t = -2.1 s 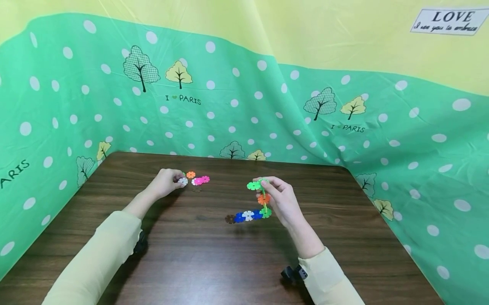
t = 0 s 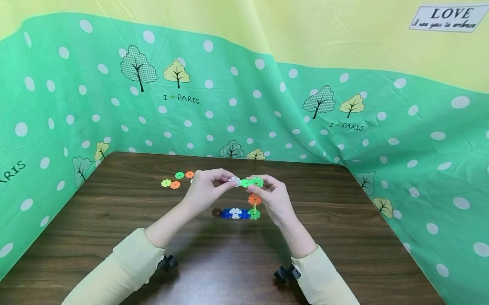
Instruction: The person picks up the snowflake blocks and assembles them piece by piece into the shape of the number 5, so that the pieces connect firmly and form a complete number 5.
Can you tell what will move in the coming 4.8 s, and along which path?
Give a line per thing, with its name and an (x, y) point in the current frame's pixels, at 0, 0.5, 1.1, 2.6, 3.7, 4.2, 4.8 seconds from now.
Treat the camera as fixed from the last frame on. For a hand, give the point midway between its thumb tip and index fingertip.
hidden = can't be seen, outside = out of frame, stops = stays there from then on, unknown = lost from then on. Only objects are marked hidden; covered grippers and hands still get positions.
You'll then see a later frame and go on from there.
multicolored snowflake block assembly: (254, 200) (255, 203) (253, 203) (260, 208) stops
white snowflake block: (235, 181) (236, 183) (236, 185) (245, 189) stops
orange snowflake block: (175, 185) (175, 185) (175, 185) (175, 185) (175, 185) (174, 188) (185, 177)
left hand: (244, 184) (245, 185) (246, 186) (211, 174) (184, 186) (183, 188) (193, 179)

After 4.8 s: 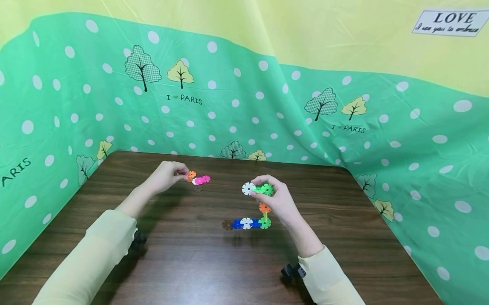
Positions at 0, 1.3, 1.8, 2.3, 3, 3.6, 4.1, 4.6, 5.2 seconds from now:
orange snowflake block: (189, 177) (229, 180) (236, 182) (237, 183) stops
left hand: (195, 179) (234, 181) (243, 183) (244, 185) (242, 185) (243, 186) (242, 183) (243, 185) (244, 187)

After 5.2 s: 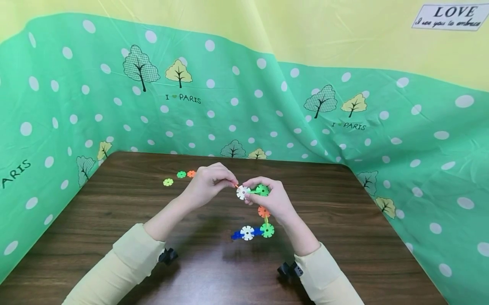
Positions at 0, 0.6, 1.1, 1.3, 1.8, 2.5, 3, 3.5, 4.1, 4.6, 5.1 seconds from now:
white snowflake block: (243, 192) (241, 192) (242, 190) (244, 192) (251, 191) (253, 192) (252, 190) (253, 192) stops
orange snowflake block: (235, 186) (234, 185) (237, 184) (238, 186) (244, 183) (246, 182) (246, 181) (247, 182) (247, 184) stops
yellow snowflake block: (168, 182) (168, 182) (168, 182) (168, 182) (168, 182) (168, 182) (168, 182) (167, 185) (167, 188) (188, 170) (211, 173)
left hand: (243, 186) (242, 184) (245, 183) (246, 186) (220, 173) (181, 178) (175, 183) (175, 185) (175, 186) (197, 169) (222, 170)

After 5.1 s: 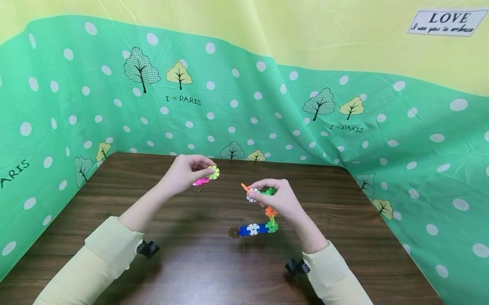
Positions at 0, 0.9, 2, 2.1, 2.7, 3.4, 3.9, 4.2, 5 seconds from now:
multicolored snowflake block assembly: (270, 212) (265, 212) (266, 193) (266, 178) (268, 151) (244, 156) (225, 150) (225, 149) (233, 151)
white snowflake block: (252, 195) (247, 195) (242, 184) (240, 176) (248, 166) (247, 182) (241, 172) (242, 170) (249, 171)
orange snowflake block: (244, 187) (241, 189) (233, 181) (230, 176) (241, 172) (250, 191) (246, 180) (247, 178) (254, 179)
yellow snowflake block: (213, 173) (235, 179) (225, 178) (221, 176) (234, 179) (253, 200) (253, 185) (254, 184) (260, 186)
left hand: (222, 171) (244, 179) (232, 176) (229, 173) (238, 179) (237, 172) (229, 167) (228, 165) (192, 170)
right hand: (256, 194) (252, 194) (269, 173) (277, 172) (265, 175) (257, 179) (260, 184) (261, 183) (269, 184)

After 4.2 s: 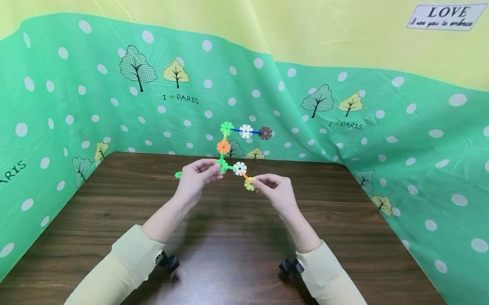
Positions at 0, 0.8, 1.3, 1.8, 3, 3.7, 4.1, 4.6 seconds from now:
multicolored snowflake block assembly: (223, 147) (231, 150) (230, 147) (230, 146) (233, 139) (227, 132) (225, 135) (224, 136)
white snowflake block: (240, 169) (247, 170) (246, 168) (246, 167) (247, 161) (243, 157) (241, 159) (239, 161)
orange snowflake block: (245, 176) (252, 178) (252, 175) (251, 175) (253, 169) (248, 165) (245, 168) (245, 169)
green snowflake block: (178, 175) (178, 175) (178, 175) (180, 180) (208, 177) (236, 184) (242, 184) (240, 181)
left hand: (226, 164) (191, 169) (187, 177) (187, 181) (216, 178) (243, 185) (249, 184) (247, 181)
right hand: (260, 182) (267, 183) (267, 180) (266, 179) (268, 174) (262, 171) stops

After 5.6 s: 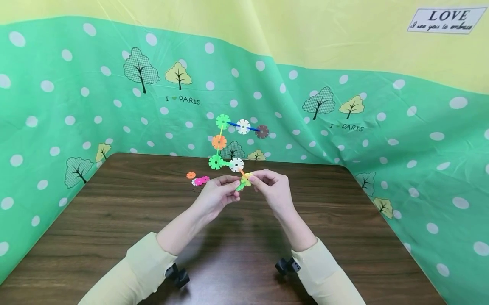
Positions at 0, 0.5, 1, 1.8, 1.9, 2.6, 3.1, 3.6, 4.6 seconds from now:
multicolored snowflake block assembly: (219, 142) (224, 138) (229, 138) (230, 136) (230, 135) (226, 138) (231, 130) (230, 131) (234, 132)
white snowflake block: (236, 164) (240, 161) (246, 161) (245, 158) (244, 158) (241, 159) (242, 155) (240, 155) (244, 157)
orange snowflake block: (241, 172) (246, 169) (252, 169) (251, 166) (250, 165) (246, 167) (246, 164) (244, 166) (248, 167)
yellow snowflake block: (247, 179) (250, 177) (257, 176) (255, 174) (254, 174) (250, 176) stops
left hand: (248, 182) (245, 183) (226, 181) (238, 184) (246, 185) (252, 183) (249, 189) (250, 187) (258, 191)
right hand: (257, 177) (261, 175) (266, 174) (265, 172) (264, 171) (260, 172) stops

